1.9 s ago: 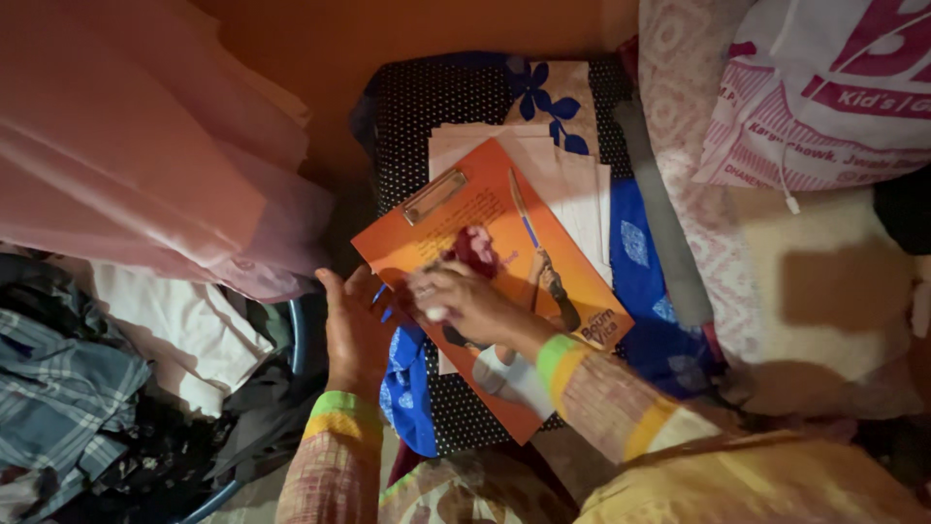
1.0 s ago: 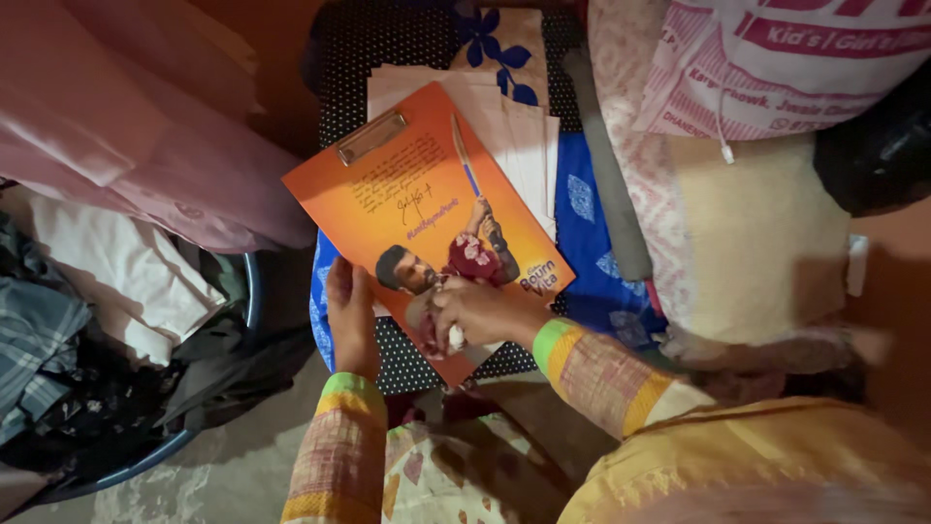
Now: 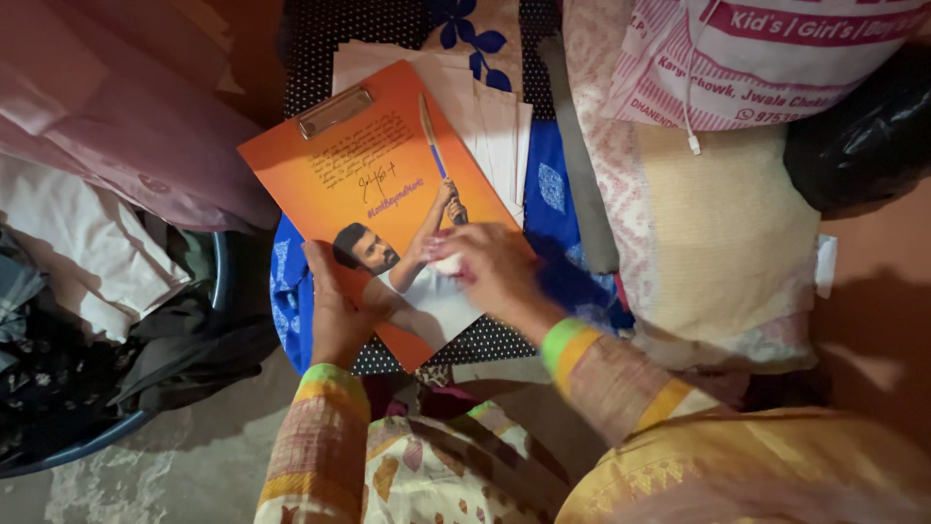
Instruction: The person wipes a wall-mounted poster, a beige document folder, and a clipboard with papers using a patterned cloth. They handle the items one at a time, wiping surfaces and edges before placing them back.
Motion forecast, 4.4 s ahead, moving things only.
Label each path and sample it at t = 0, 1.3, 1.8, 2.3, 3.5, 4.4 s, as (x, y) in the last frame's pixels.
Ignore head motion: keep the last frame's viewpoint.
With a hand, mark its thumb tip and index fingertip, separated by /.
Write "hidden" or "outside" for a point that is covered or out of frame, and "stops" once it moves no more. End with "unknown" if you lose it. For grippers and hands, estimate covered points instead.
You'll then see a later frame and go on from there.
orange clipboard: (393, 207) (391, 208) (389, 213) (389, 221) (386, 217) (391, 242)
maroon and white patterned cloth: (454, 259) (465, 179) (453, 157) (402, 117) (523, 238) (542, 283)
left hand: (393, 300)/(313, 236) (415, 325)/(304, 251) (419, 327)/(305, 256) (418, 329)/(304, 263) (415, 328)/(302, 260) (302, 259)/(297, 254)
right hand: (447, 277)/(435, 255) (445, 209)/(437, 182) (414, 189)/(406, 128) (357, 139)/(340, 79) (489, 275)/(494, 230) (536, 301)/(524, 256)

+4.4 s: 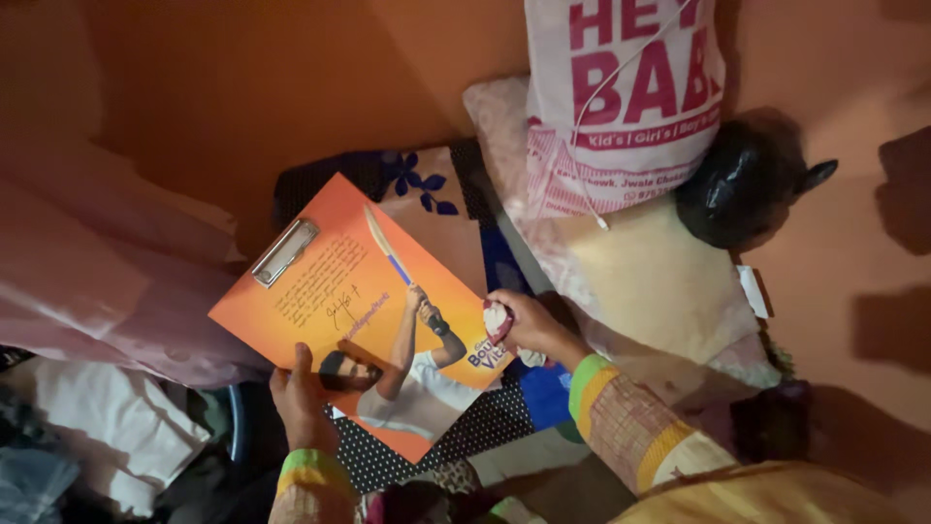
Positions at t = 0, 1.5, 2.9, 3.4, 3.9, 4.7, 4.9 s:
orange clipboard: (371, 316) (340, 320) (307, 384) (296, 401) (294, 393) (292, 365) (285, 349)
maroon and white patterned cloth: (505, 326) (450, 358) (217, 291) (275, 266) (303, 247) (374, 263) (371, 257)
left hand: (300, 342)/(298, 340) (186, 245)/(179, 228) (208, 333)/(221, 261) (204, 356)/(196, 291) (189, 355)/(189, 294) (130, 381)/(135, 312) (126, 371)/(191, 342)
right hand: (503, 342)/(486, 306) (451, 374)/(418, 335) (263, 335)/(218, 278) (264, 220)/(243, 174) (268, 240)/(269, 194) (366, 224)/(348, 187) (364, 215)/(349, 178)

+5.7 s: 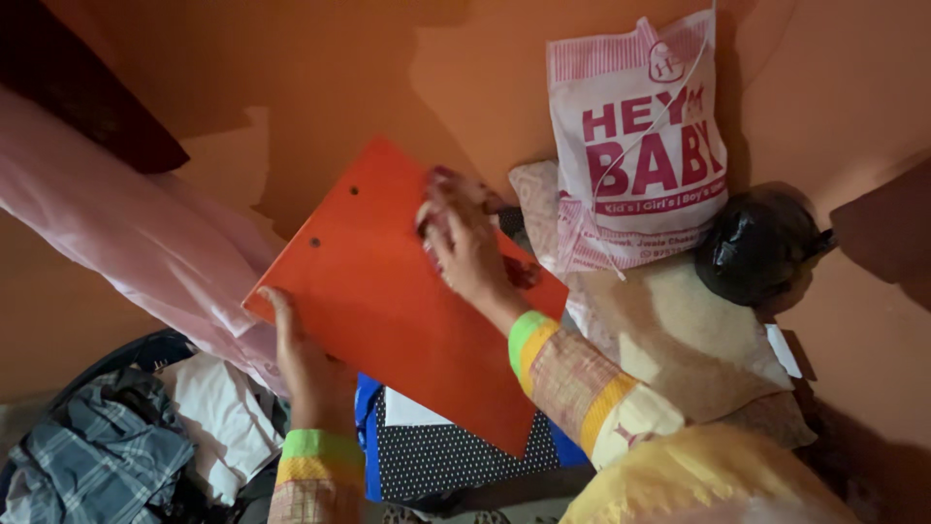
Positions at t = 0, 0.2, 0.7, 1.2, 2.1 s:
orange clipboard: (407, 298) (408, 273) (388, 234) (471, 276) (454, 270)
maroon and white patterned cloth: (454, 221) (417, 236) (455, 252) (369, 216) (364, 264)
left hand: (268, 295)/(310, 262) (259, 266)/(301, 231) (221, 264)/(260, 225) (297, 244)/(353, 214) (251, 255)/(313, 220)
right hand: (428, 222)/(429, 178) (393, 276)/(390, 222) (427, 290)/(423, 232) (366, 278)/(326, 232) (381, 332)/(319, 295)

